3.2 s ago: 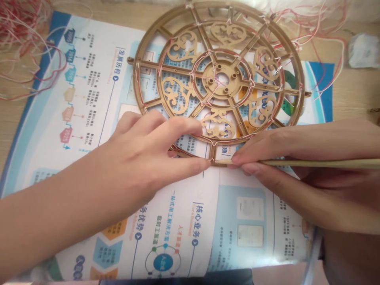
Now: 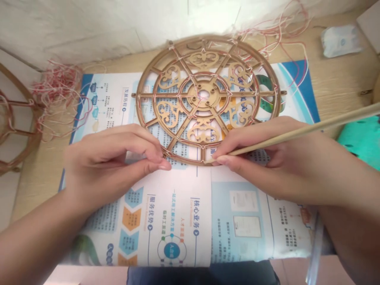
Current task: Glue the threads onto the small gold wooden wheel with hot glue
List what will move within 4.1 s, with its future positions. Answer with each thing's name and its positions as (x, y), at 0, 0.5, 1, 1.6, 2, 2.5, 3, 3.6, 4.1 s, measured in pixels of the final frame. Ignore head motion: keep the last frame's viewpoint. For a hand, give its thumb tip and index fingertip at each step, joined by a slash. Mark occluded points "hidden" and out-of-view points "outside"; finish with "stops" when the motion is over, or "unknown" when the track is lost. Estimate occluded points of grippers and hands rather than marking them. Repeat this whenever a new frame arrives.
thin wooden stick: (303, 131) hidden hidden (311, 68) (274, 73) (297, 63) (285, 62) (302, 59) hidden
left hand: (172, 161)/(162, 167) (181, 178)/(190, 175) (191, 185)/(194, 178) (193, 186)/(195, 179) (193, 187)/(194, 181) (192, 184)/(196, 178) (192, 184)/(197, 179) (196, 188)/(197, 179) (184, 167)/(187, 155)

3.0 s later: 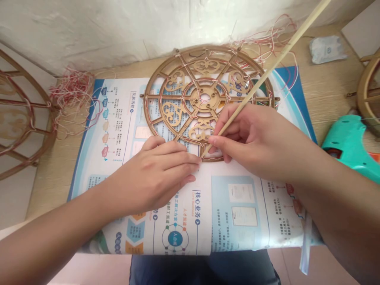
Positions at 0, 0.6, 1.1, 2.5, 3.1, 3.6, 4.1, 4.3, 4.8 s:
thin wooden stick: (270, 71) (276, 73) (307, 116) (350, 40) hidden outside outside outside outside
left hand: (194, 175)/(198, 172) (197, 179)/(199, 172) (187, 159)/(190, 148) (123, 140)/(136, 139) unknown
right hand: (206, 144)/(217, 138) (210, 136)/(227, 131) (216, 145)/(223, 140) unknown

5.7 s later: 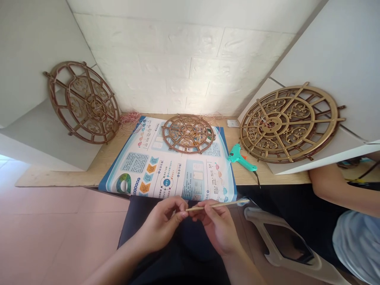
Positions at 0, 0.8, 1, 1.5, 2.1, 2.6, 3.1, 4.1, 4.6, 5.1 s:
thin wooden stick: (217, 205) (210, 155) stops
teal hot glue gun: (240, 158) (237, 155) (238, 156) (245, 156) (214, 164) (214, 165) (213, 165) (212, 164) (211, 161) (241, 148)
left hand: (187, 211)/(181, 217) (169, 209)/(158, 216) (167, 190)/(159, 198) (180, 149)/(178, 150) (181, 149)/(178, 153) stops
right hand: (208, 203)/(200, 208) (239, 162)/(242, 154) (241, 162)/(241, 152) (228, 156)/(224, 155) (199, 161)/(203, 170) (199, 164)/(199, 170) (199, 164)/(199, 171) (198, 164)/(200, 172) (198, 164)/(201, 171) (233, 151)/(242, 153)

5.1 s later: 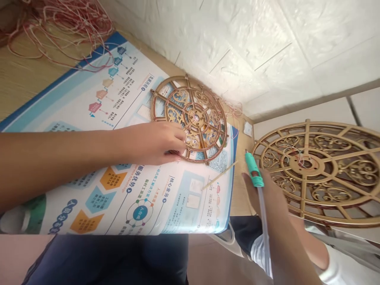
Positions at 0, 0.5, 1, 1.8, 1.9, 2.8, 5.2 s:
thin wooden stick: (220, 175) (220, 175) (238, 176) (277, 143) (275, 146) (260, 142) (239, 110)
teal hot glue gun: (254, 170) (239, 176) (241, 177) (243, 180) stops
left hand: (181, 155)/(175, 158) (181, 156)/(175, 159) (178, 156)/(175, 159) (184, 154)/(177, 157) (184, 154)/(178, 157) (183, 155)/(178, 157) (259, 132)/(233, 136)
right hand: (245, 174)/(252, 177) (245, 189)/(247, 165) (232, 171)/(226, 171) (223, 146)/(234, 153) (221, 147)/(231, 154) (205, 149)/(210, 149) (231, 151)/(230, 144)

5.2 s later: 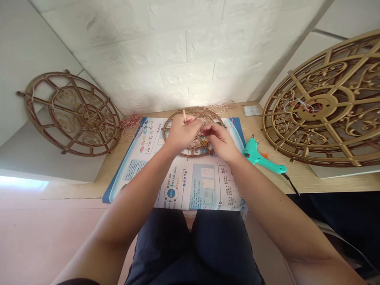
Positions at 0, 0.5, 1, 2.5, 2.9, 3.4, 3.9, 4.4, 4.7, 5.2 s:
thin wooden stick: (185, 118) (186, 119) (196, 123) (195, 125) (201, 123) (222, 109) (215, 127) (222, 143) (226, 134) (235, 125)
left hand: (205, 120)/(187, 130) (209, 121)/(186, 130) (209, 131)/(195, 135) (190, 156)/(191, 159) (190, 156)/(191, 159) (190, 156)/(188, 158) (188, 150)/(188, 150) (185, 150)/(187, 152) (173, 140)/(176, 139) (168, 142)/(164, 138)
right hand: (207, 137)/(203, 134) (203, 141)/(202, 142) unknown

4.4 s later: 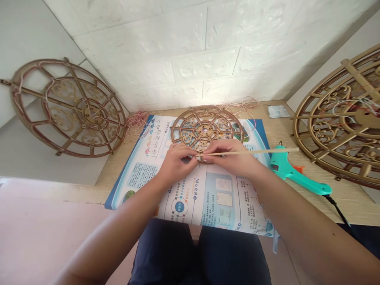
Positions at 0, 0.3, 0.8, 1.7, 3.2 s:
small gold ornate wheel: (207, 131) (207, 131) (206, 132) (205, 129) (191, 127)
thin wooden stick: (248, 153) (256, 141) (267, 129) (267, 124) (235, 171)
left hand: (197, 156)/(200, 158) (183, 143)/(187, 142) (176, 144)/(172, 140) (191, 146)/(178, 125) (173, 142)/(159, 125)
right hand: (200, 158)/(204, 159) (208, 145)/(211, 147) (218, 136)/(223, 139) (224, 127)/(231, 132) (206, 152)/(210, 161)

